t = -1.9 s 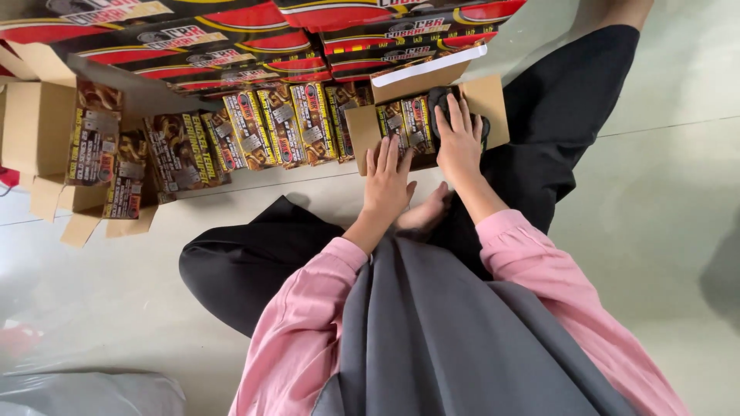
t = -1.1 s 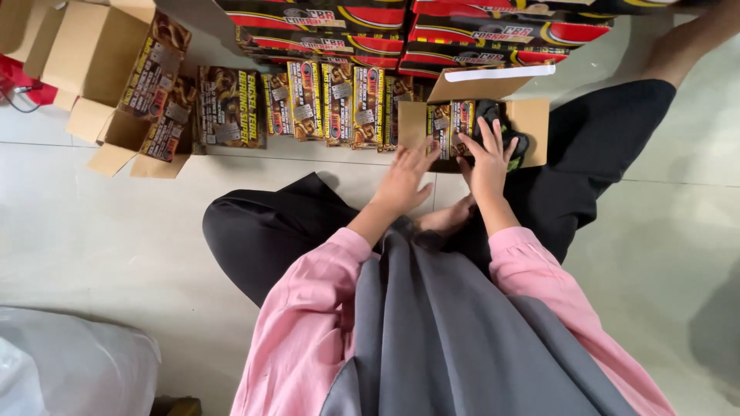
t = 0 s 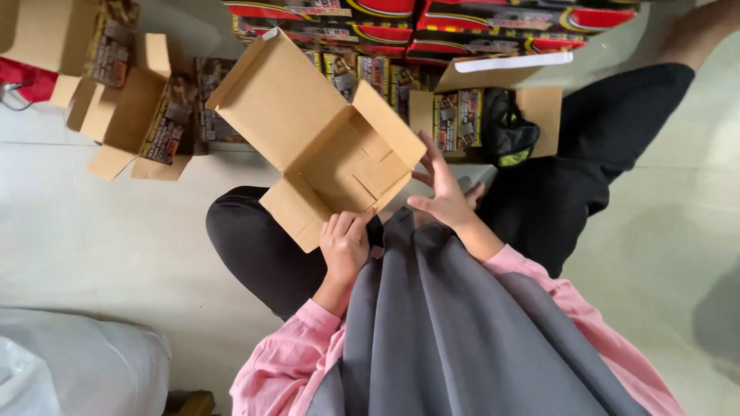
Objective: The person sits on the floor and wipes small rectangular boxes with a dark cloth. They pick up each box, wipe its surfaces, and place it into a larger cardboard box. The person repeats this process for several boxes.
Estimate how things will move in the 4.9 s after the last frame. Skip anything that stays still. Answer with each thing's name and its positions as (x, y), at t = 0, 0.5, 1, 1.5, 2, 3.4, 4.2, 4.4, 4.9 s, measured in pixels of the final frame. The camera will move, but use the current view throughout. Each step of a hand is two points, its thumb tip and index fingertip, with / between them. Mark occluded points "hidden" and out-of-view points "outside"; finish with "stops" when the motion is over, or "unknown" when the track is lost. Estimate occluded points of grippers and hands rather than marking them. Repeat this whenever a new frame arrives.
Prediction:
open brown cardboard box with printed side: (345, 168) (386, 178) (380, 177) (379, 175) (379, 176) (393, 178) (381, 178) (371, 183) (263, 162)
small brown and yellow printed box: (469, 118) (469, 118) (470, 115) (469, 114) (471, 115) (361, 175) (471, 116) (472, 118) (474, 123)
left hand: (360, 215)/(372, 214) (361, 194)/(302, 161) (338, 171)/(314, 141) (334, 165)/(314, 140) (328, 164)/(314, 141) (343, 166)/(336, 145) (336, 178)/(327, 157) (321, 180)/(321, 155) (212, 194)/(189, 166)
right hand: (403, 201)/(420, 136) (442, 196)/(452, 177) (472, 145)/(485, 123) (467, 133)/(487, 118) (467, 132)/(483, 114) (369, 192)/(377, 166) (476, 133)/(485, 119) (478, 137)/(489, 115) (471, 136)/(491, 111)

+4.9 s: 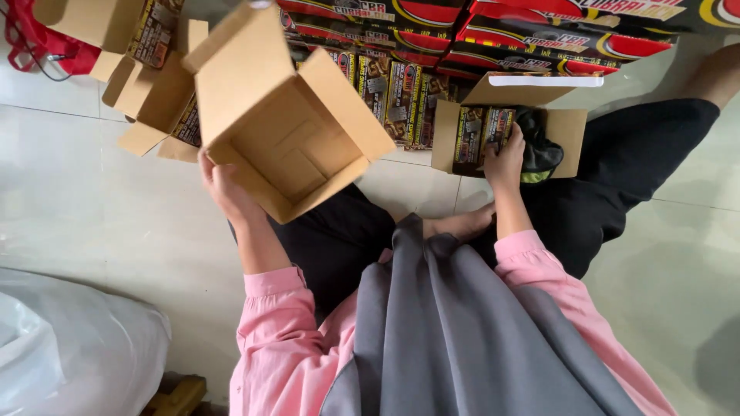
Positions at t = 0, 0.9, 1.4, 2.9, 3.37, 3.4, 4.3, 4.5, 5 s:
open brown cardboard box with printed side: (287, 144) (191, 33) (205, 22) stops
open cardboard box with white-edged lid: (171, 102) (171, 102) (169, 103) (412, 128) (421, 119) (421, 118) (416, 113) stops
small brown and yellow printed box: (497, 131) (496, 131) (494, 131) (506, 160) (436, 158) (434, 157) (399, 114) (386, 106) (387, 111)
left hand: (235, 167)/(216, 137) (154, 41)/(144, 62) (193, 127)/(188, 117) (391, 161)/(412, 157) (408, 150)/(420, 114) (410, 145)/(423, 116) (377, 127)/(357, 87) (377, 126)/(356, 88) (389, 129)/(352, 83)
right hand: (493, 144)/(516, 121) (477, 149)/(520, 117) (473, 148)/(517, 117) (514, 169)/(505, 142) (428, 168)/(431, 139) (425, 169)/(429, 140) (396, 113)/(418, 99) (385, 116)/(409, 97) (416, 133)/(410, 107)

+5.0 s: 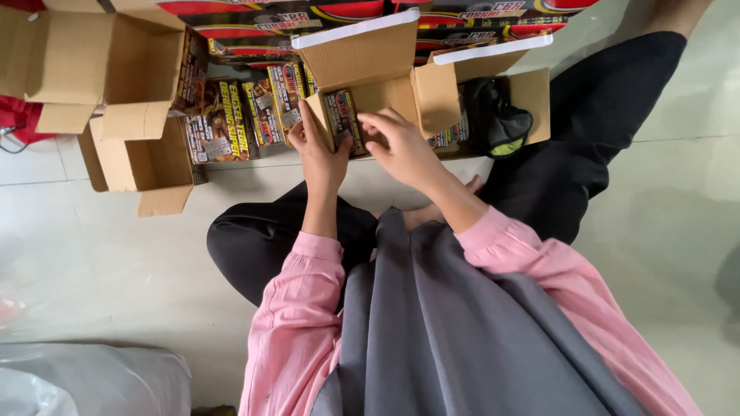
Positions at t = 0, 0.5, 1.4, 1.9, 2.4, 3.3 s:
small brown and yellow printed box: (449, 134) (458, 112) (498, 140) (374, 116) stops
left hand: (348, 139)/(299, 104) (351, 156)/(307, 105) (351, 143)/(304, 110) (353, 139)/(309, 109) (359, 128)/(305, 104) (366, 129)/(311, 104)
right hand: (371, 143)/(359, 119) (431, 139)/(446, 125) (501, 141)/(509, 110) (375, 127)/(392, 98) (380, 145)/(386, 106) (462, 137)/(465, 92)

